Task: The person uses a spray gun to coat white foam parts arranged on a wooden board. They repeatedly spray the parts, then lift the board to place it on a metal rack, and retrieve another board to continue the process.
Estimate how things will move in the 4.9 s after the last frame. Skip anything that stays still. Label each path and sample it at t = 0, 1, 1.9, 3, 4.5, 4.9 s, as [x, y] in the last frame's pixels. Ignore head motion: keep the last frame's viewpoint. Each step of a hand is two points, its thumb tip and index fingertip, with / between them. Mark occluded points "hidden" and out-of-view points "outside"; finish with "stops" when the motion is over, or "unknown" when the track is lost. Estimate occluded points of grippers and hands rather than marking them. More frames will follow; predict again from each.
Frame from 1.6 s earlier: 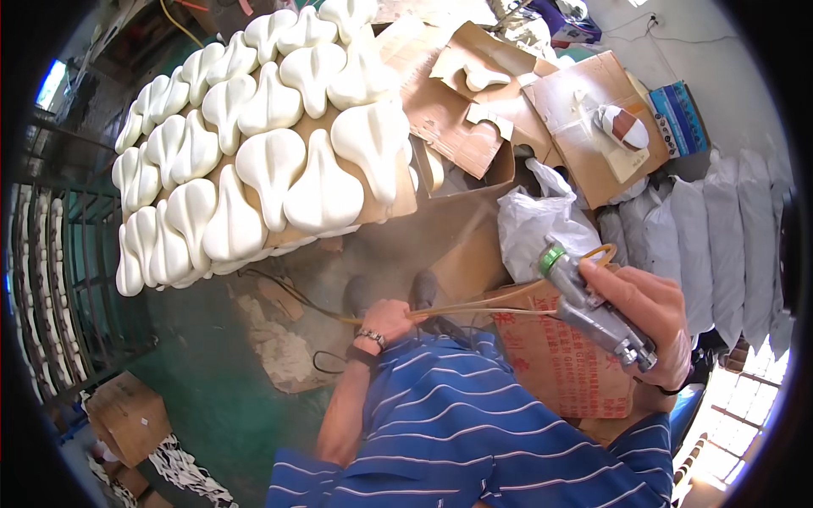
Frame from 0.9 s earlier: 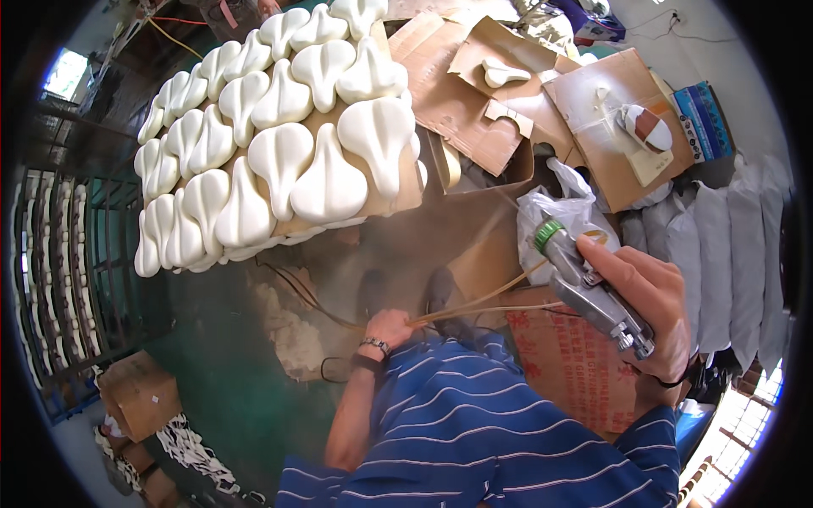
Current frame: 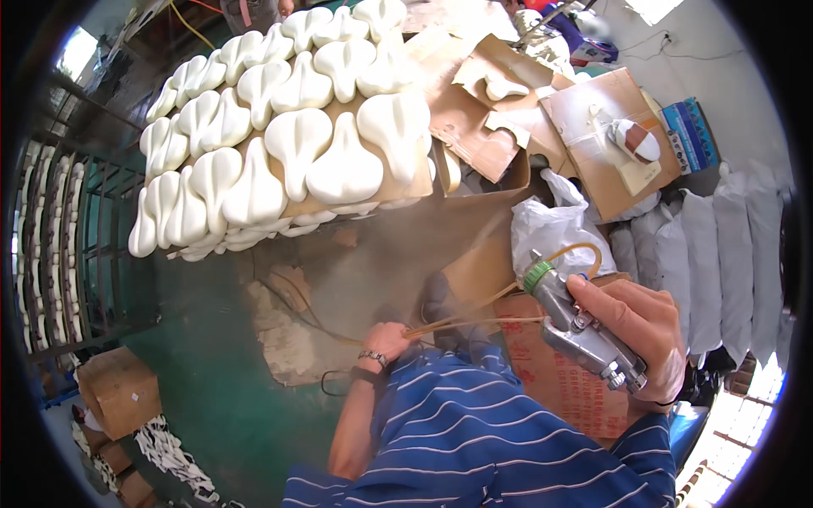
metal spray gun with green nozzle: [578, 324] [526, 200] [480, 124] hidden hidden hidden
pair of yellow hoses: [419, 331] [388, 290] [429, 230] hidden hidden hidden
wooden board of white foam saddles: [273, 127] [273, 127] [273, 127] [291, 131] [281, 119] [263, 123]
left hand: [420, 336]/[404, 339] [348, 307]/[333, 315] [422, 248]/[415, 228] [297, 392]/[298, 388] [261, 227]/[266, 223] [241, 220]/[252, 220]
right hand: [577, 349]/[582, 274] [517, 219]/[520, 225] [438, 233]/[446, 221] [438, 176]/[441, 187] [414, 148]/[419, 157] [394, 118]/[400, 131]

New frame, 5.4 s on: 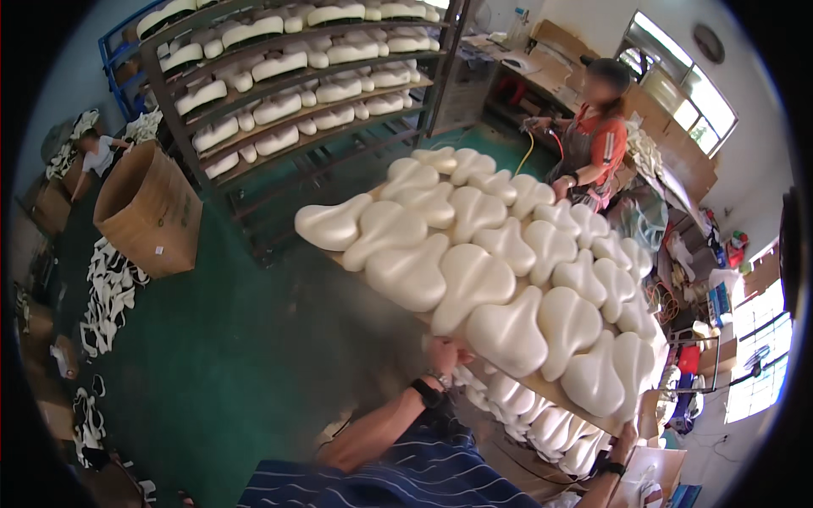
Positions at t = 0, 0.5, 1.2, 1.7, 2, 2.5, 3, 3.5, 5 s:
wooden board of white foam saddles: [495, 254] [420, 204] [378, 195] [364, 182] [354, 186] [344, 190] [329, 183] [340, 184] [353, 198]
left hand: [454, 337]/[457, 342] [356, 265]/[360, 266] [143, 130]/[140, 142] [150, 110]/[151, 121] [154, 104]/[151, 106] [195, 154]/[195, 156] [281, 223]/[289, 224] [285, 227]/[288, 227] [222, 220]/[225, 219]
right hand: [629, 414]/[618, 422] [545, 344]/[531, 356] [516, 332]/[510, 347] [478, 327]/[475, 343] [470, 345]/[465, 359] [429, 354]/[422, 365] [413, 347]/[402, 360] [407, 351]/[396, 363] [370, 288]/[362, 297]

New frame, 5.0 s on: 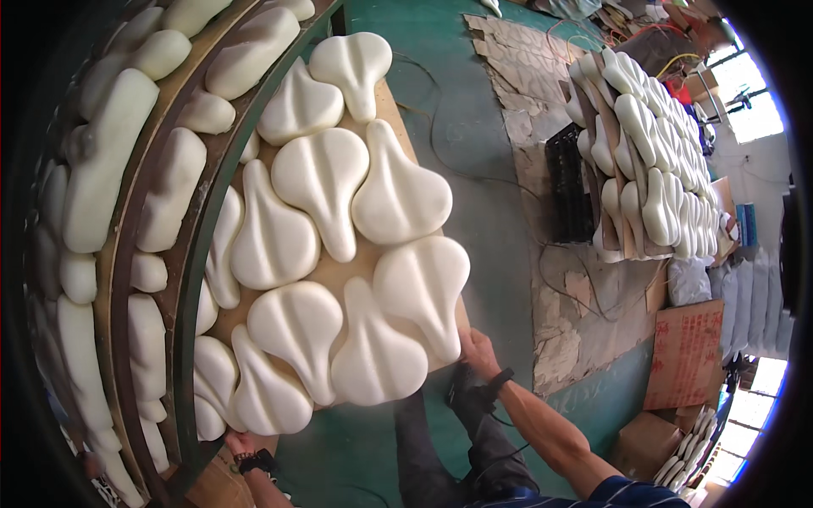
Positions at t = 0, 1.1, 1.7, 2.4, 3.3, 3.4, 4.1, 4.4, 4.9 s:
wooden board of white foam saddles: [299, 241] [296, 246] [275, 221] [289, 170] [244, 189] stops
left hand: [233, 424]/[230, 413] [224, 423]/[226, 414] [238, 399]/[237, 391] [242, 356]/[246, 348] [401, 288]/[402, 291] [403, 292]/[404, 295] [434, 368]/[429, 369] [583, 336]/[580, 340] [630, 319]/[625, 317]
right hand: [463, 331]/[460, 343] [453, 332]/[452, 345] [436, 221]/[435, 234] [387, 103]/[383, 112] [526, 297]/[526, 300] [535, 302]/[533, 305] [664, 369]/[662, 363] [677, 391]/[675, 386] [689, 383]/[687, 382]

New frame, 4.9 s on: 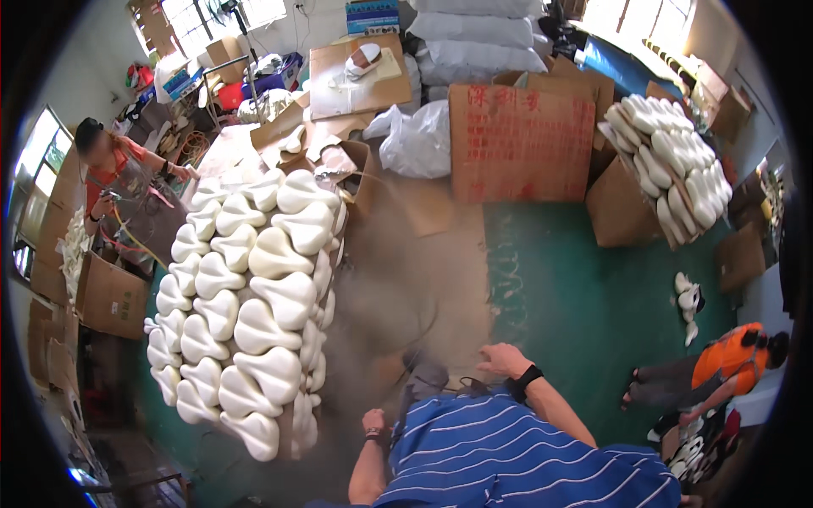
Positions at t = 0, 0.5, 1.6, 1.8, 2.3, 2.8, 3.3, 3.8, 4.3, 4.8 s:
metal spray gun with green nozzle: hidden [319, 149] [324, 144] [342, 138] [411, 162] [393, 371] [254, 316] [220, 313] [67, 157] [278, 443]
pair of yellow hoses: hidden hidden [350, 179] [364, 174] [428, 151] [473, 260] [394, 391] [266, 478] [364, 430] [400, 474]
left hand: [381, 411]/[381, 412] [373, 356]/[375, 366] [466, 271]/[479, 273] [455, 264]/[463, 267] [412, 249]/[429, 236] [422, 338]/[403, 342] [369, 311]/[325, 334] [306, 458]/[260, 486] [375, 436]/[373, 435] [401, 485]/[408, 490]
right hand: [478, 365]/[482, 352] [436, 237]/[437, 231] [348, 161]/[351, 168] [350, 147]/[355, 154] [425, 153]/[428, 159] [466, 245]/[440, 255] [299, 325]/[314, 320] [240, 462]/[198, 428] outside/[104, 471] outside

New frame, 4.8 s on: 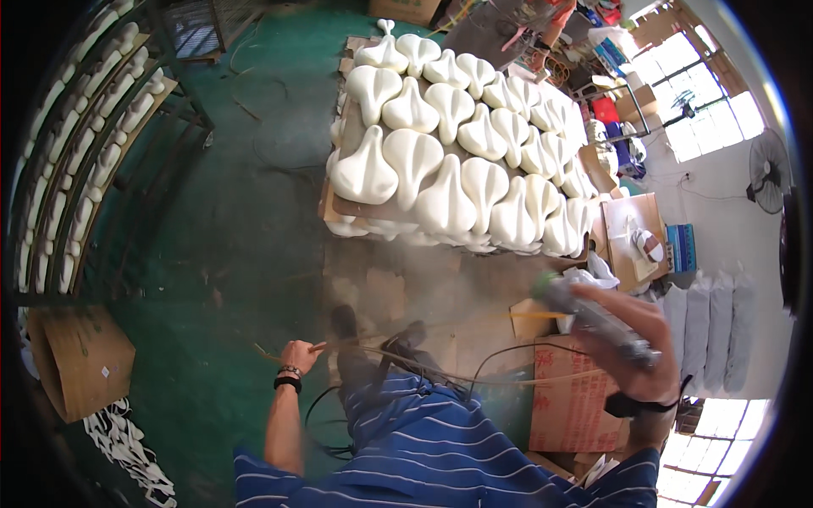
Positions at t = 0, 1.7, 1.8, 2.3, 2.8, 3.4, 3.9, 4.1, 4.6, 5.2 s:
metal spray gun with green nozzle: [594, 320] [578, 301] [582, 291] [575, 273] [616, 279] [631, 300] [644, 315] [649, 305] [634, 297] [643, 284]
pair of yellow hoses: [337, 345] [344, 333] [345, 331] [355, 329] [382, 336] [425, 373] [438, 351] [444, 347] [458, 354] [486, 347]
left hand: [324, 350]/[311, 354] [335, 340]/[316, 342] [337, 338]/[318, 339] [344, 337]/[324, 337] [375, 344]/[353, 348] [425, 379]/[406, 387] [434, 357]/[416, 360] [440, 354]/[422, 356] [457, 362]/[438, 368] [487, 353]/[471, 363]
right hand: [594, 342]/[582, 287] [590, 316]/[576, 270] [588, 311]/[575, 264] [585, 293]/[571, 244] [620, 303]/[612, 263] [632, 316]/[630, 289] [645, 327]/[643, 297] [649, 322]/[646, 293] [636, 310]/[638, 283] [643, 298]/[647, 271]

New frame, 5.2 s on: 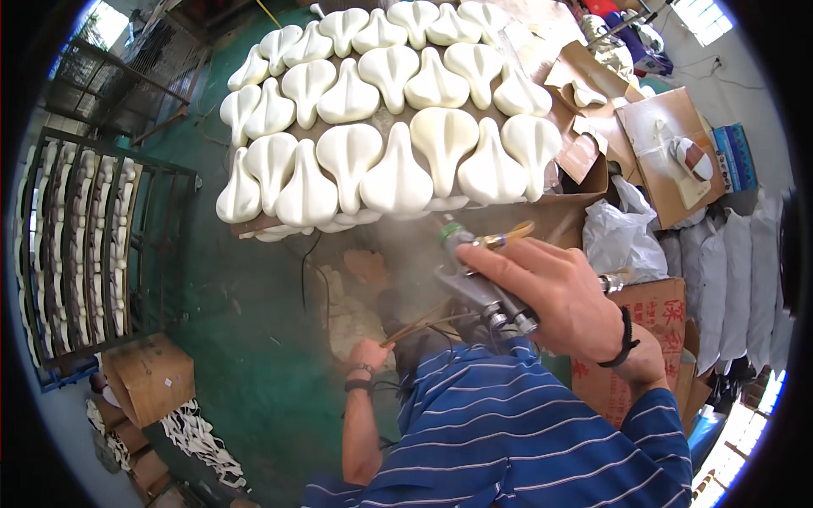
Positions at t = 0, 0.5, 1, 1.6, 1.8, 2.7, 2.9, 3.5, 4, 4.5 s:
metal spray gun with green nozzle: [483, 282] [582, 289] [554, 362] [607, 319] [626, 281] [662, 283] [670, 266] [667, 307] [684, 292] [695, 267]
pair of yellow hoses: [398, 337] [428, 343] [421, 336] [444, 332] [464, 333] [479, 319] [483, 320] [482, 321] [498, 313] [505, 316]
left hand: [394, 345]/[380, 355] [425, 349]/[409, 356] [420, 344]/[403, 349] [443, 341]/[428, 344] [463, 341]/[446, 345] [478, 325]/[459, 327] [480, 326]/[463, 327] [480, 327]/[461, 329] [496, 318]/[477, 319] [503, 323]/[485, 324]
right hand: [510, 308]/[474, 255] [587, 311]/[577, 268] [566, 380]/[550, 335] [619, 331]/[606, 295] [633, 299]/[625, 257] [666, 300]/[666, 259] [667, 293]/[671, 250] [668, 324]/[670, 283] [684, 308]/[688, 268] [695, 285]/[699, 247]

